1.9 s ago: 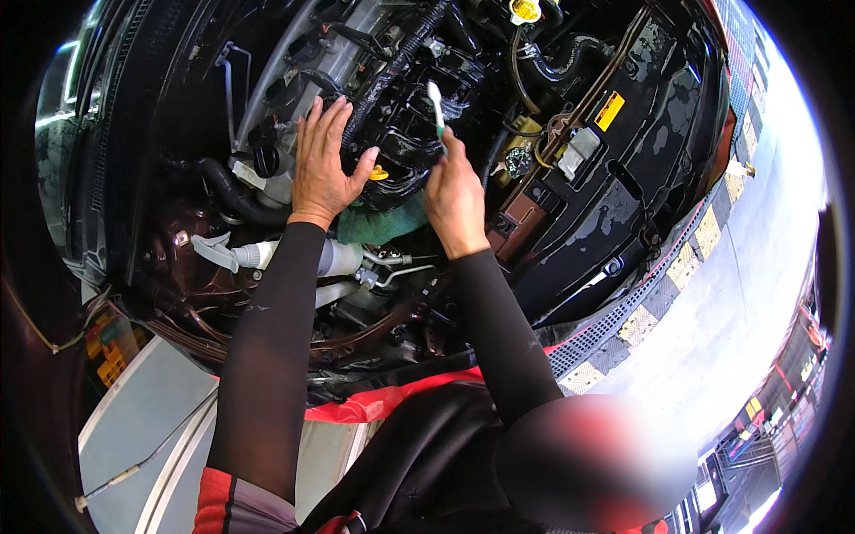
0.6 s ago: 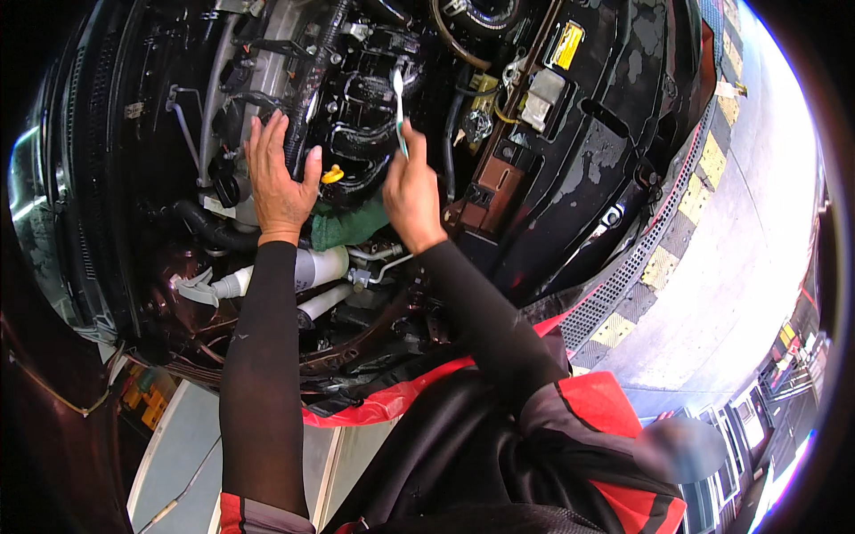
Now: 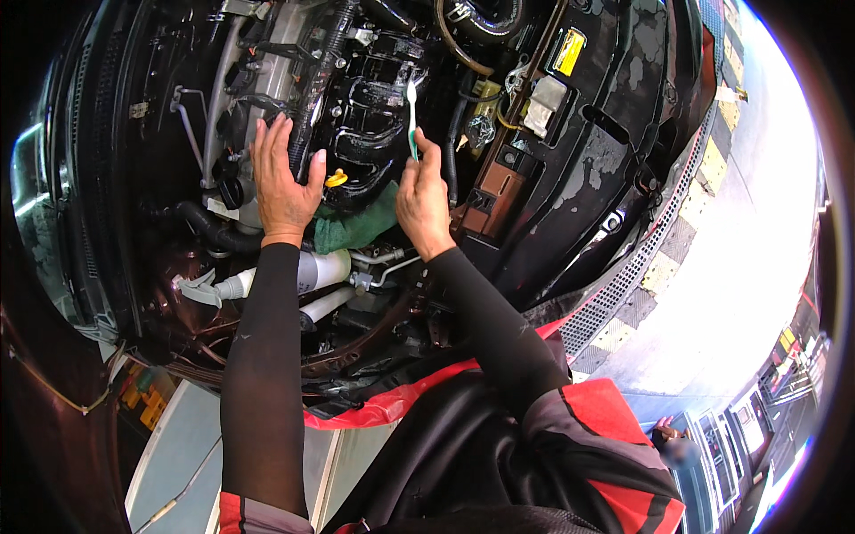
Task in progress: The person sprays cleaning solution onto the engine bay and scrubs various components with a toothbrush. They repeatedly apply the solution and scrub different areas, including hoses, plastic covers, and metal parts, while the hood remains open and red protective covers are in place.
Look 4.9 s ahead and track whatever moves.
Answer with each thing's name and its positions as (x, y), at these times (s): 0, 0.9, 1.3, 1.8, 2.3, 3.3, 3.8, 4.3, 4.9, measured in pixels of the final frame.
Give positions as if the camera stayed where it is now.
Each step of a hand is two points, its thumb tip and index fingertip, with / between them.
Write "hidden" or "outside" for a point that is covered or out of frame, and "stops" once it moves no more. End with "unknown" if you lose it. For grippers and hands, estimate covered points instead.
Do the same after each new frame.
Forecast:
white and teal toothbrush: (413, 120) (396, 73) (420, 96) (397, 63) (421, 74) (431, 53) (424, 73) (408, 94) (412, 94)
right hand: (410, 154)/(418, 130) (406, 111)/(411, 81) (419, 128)/(427, 96) (407, 109)/(416, 76) (414, 109)/(424, 89) (425, 71)/(428, 87) (403, 79)/(407, 74) (395, 112)/(395, 101) (398, 86)/(399, 94)

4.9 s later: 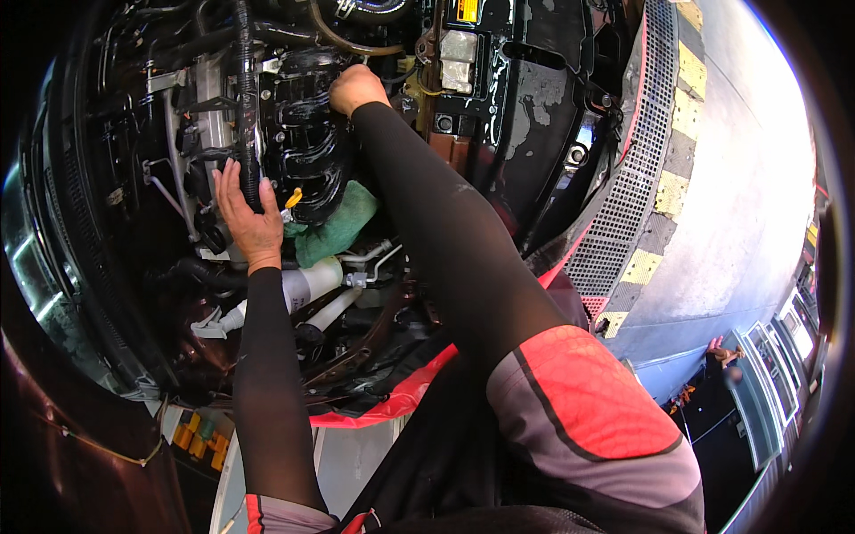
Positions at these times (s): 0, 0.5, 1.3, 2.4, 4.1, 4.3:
white and teal toothbrush: (351, 93) (355, 91) (353, 100) (340, 135) (305, 118) (334, 108)
right hand: (335, 91)/(340, 97) (344, 118)/(349, 121) (333, 134)/(335, 128) (326, 167)/(337, 147) (344, 156)/(328, 124) (357, 141)/(341, 108)

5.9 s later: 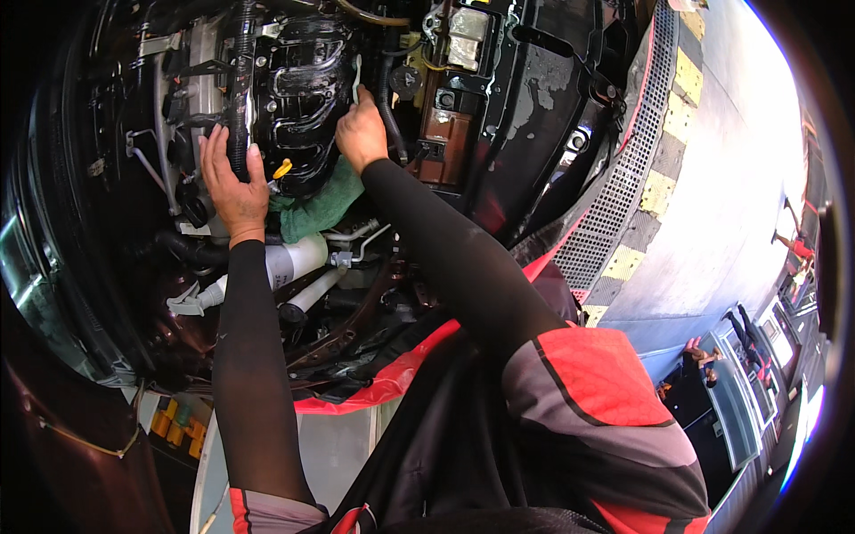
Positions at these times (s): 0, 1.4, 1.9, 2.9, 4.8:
white and teal toothbrush: (355, 88) (342, 129) (354, 102) (336, 132) (347, 128)
right hand: (348, 112)/(344, 88) (332, 143)/(333, 124) (346, 131)/(355, 109) (335, 160)/(344, 130) (340, 151)/(338, 130)

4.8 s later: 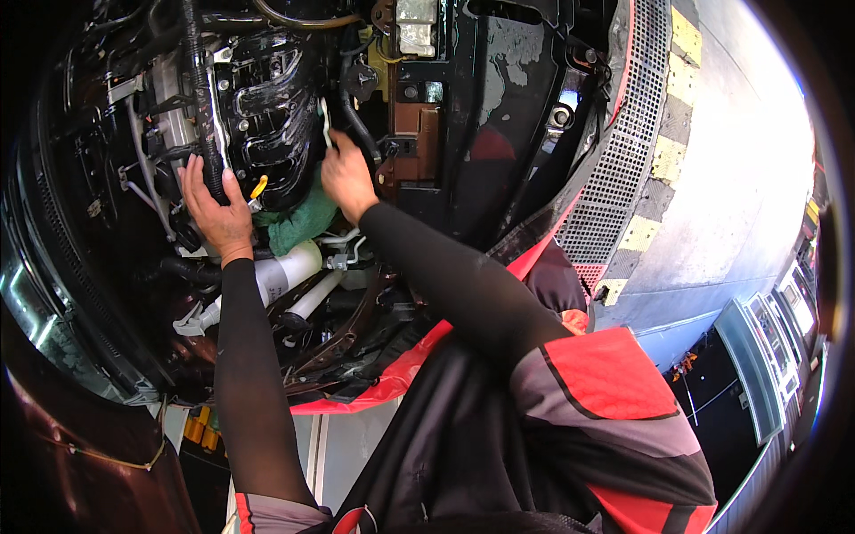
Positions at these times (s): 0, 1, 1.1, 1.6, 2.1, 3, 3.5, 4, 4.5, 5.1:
white and teal toothbrush: (327, 131) (324, 124) (330, 112) (336, 145) (330, 127) (325, 145) (329, 131) (335, 140) (337, 142) (326, 146)
right hand: (324, 154)/(319, 133) (326, 138)/(322, 121) (323, 141)/(321, 127) (324, 154)/(317, 139) (332, 146)/(325, 133) (329, 163)/(330, 146) (325, 160)/(325, 145) (332, 160)/(335, 140) (335, 159)/(333, 143) (326, 191)/(327, 161)

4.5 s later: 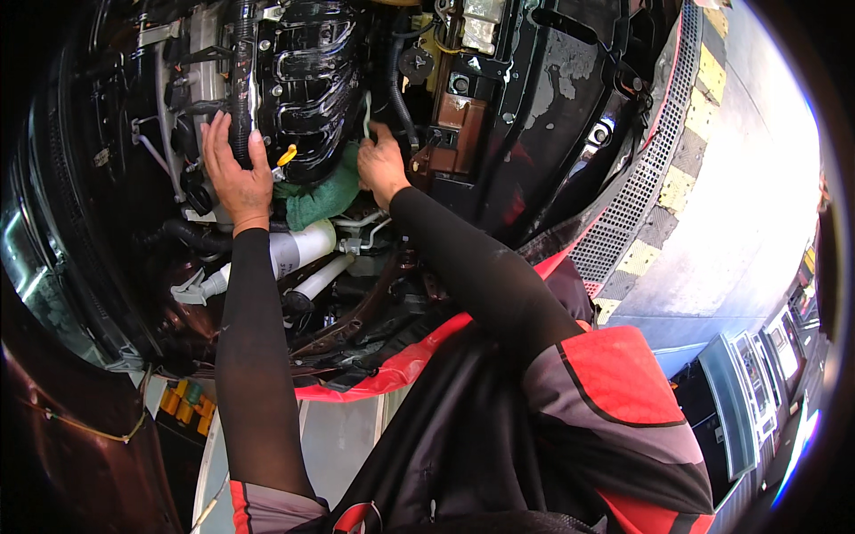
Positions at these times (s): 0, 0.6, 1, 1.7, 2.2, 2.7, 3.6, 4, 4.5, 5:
white and teal toothbrush: (366, 124) (359, 125) (330, 146) (363, 123) (353, 159) (330, 159) (301, 166) (301, 162) (318, 164) (344, 143)
right hand: (362, 141)/(362, 125) (352, 170)/(357, 141) (366, 171)/(349, 146) (393, 117)/(378, 109) (373, 153)/(365, 148) (348, 139)/(339, 138) (329, 139)/(321, 140) (334, 142)/(323, 142) (331, 148)/(330, 146) (367, 143)/(364, 137)

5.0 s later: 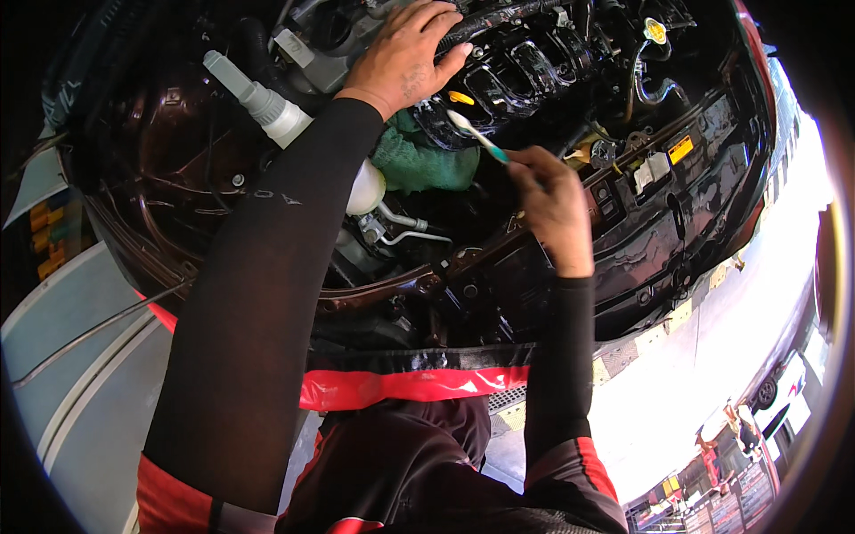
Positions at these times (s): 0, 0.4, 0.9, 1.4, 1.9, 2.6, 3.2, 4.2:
white and teal toothbrush: (486, 143) (471, 137) (451, 117) (501, 160) (522, 143) (497, 139) (497, 134) (527, 124)
left hand: (463, 47)/(458, 12) (461, 46)/(457, 12) (459, 39)/(457, 11) (458, 40)/(458, 13) (455, 36)/(457, 12) (445, 33)/(452, 7) (438, 27)/(441, 4) (438, 28)/(439, 4)
right hand: (507, 162)/(503, 156) (487, 156)/(487, 151) (480, 148)/(479, 152) (517, 178)/(517, 174) (552, 142)/(542, 130) (534, 128)/(542, 124) (519, 116)/(522, 110) (537, 111)/(538, 103)

